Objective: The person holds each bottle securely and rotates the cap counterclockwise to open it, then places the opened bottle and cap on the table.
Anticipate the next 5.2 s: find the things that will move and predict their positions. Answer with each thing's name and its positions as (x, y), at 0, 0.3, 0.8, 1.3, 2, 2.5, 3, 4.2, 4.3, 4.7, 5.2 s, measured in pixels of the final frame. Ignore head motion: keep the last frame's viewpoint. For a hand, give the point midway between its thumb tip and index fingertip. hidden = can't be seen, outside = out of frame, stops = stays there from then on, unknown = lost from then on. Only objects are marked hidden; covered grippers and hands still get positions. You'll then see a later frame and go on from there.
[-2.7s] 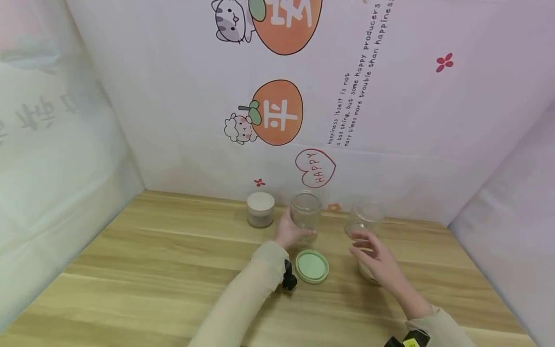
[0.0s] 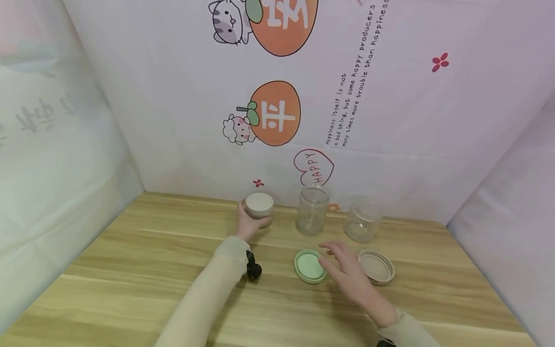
small clear jar: (259, 214) (259, 214) (260, 214) (251, 219) (247, 226) (248, 235) (256, 259) (261, 266) (261, 267) (256, 279) (255, 278)
off-white jar lid: (259, 202) (259, 202) (260, 203) (251, 205) (248, 212) (257, 228) (270, 256) (275, 262) (275, 264) (271, 280) (270, 277)
left hand: (262, 209) (265, 209) (265, 210) (255, 211) (250, 218) (256, 235) (268, 259) (269, 266) (269, 267) (269, 277) (266, 278)
right hand: (323, 252) (321, 253) (320, 250) (307, 242) (302, 232) (296, 233) (279, 247) (274, 255) (273, 258) (267, 280) (272, 279)

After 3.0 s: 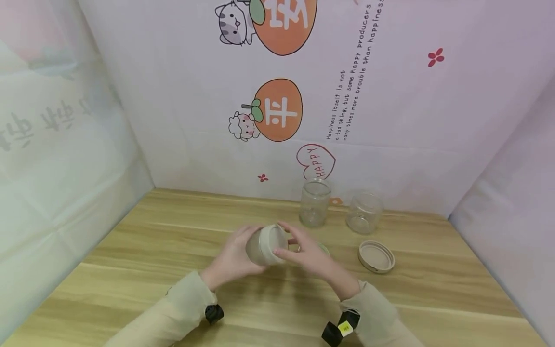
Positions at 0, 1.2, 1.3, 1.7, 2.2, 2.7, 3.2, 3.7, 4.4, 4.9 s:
small clear jar: (261, 247) (266, 253) (265, 254) (261, 265) (259, 265) (265, 262) (263, 264) (260, 263) (268, 251) (274, 250)
off-white jar lid: (274, 244) (279, 249) (279, 251) (275, 264) (274, 262) (277, 259) (277, 262) (273, 262) (282, 249) (289, 249)
left hand: (272, 247) (273, 254) (273, 255) (273, 264) (270, 265) (274, 262) (273, 267) (270, 264) (275, 251) (281, 248)
right hand: (282, 235) (278, 243) (277, 246) (271, 265) (276, 265) (279, 248) (279, 263) (277, 271) (297, 239) (292, 238)

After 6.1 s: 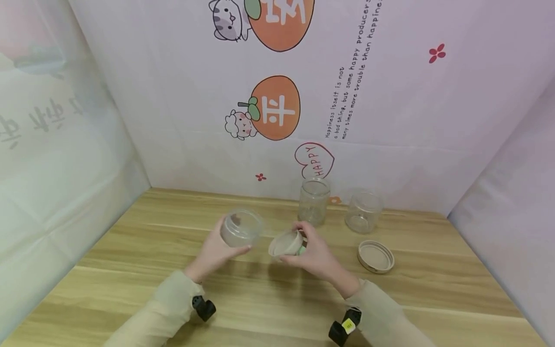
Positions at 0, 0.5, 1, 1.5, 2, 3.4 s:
small clear jar: (240, 230) (212, 218) (211, 213) (212, 210) (237, 203) (258, 210)
off-white jar lid: (285, 245) (257, 256) (247, 258) (243, 261) stops
left hand: (248, 231) (221, 217) (219, 213) (220, 209) (245, 200) (264, 208)
right hand: (290, 244) (264, 259) (256, 262) (252, 262) (290, 246) (332, 247)

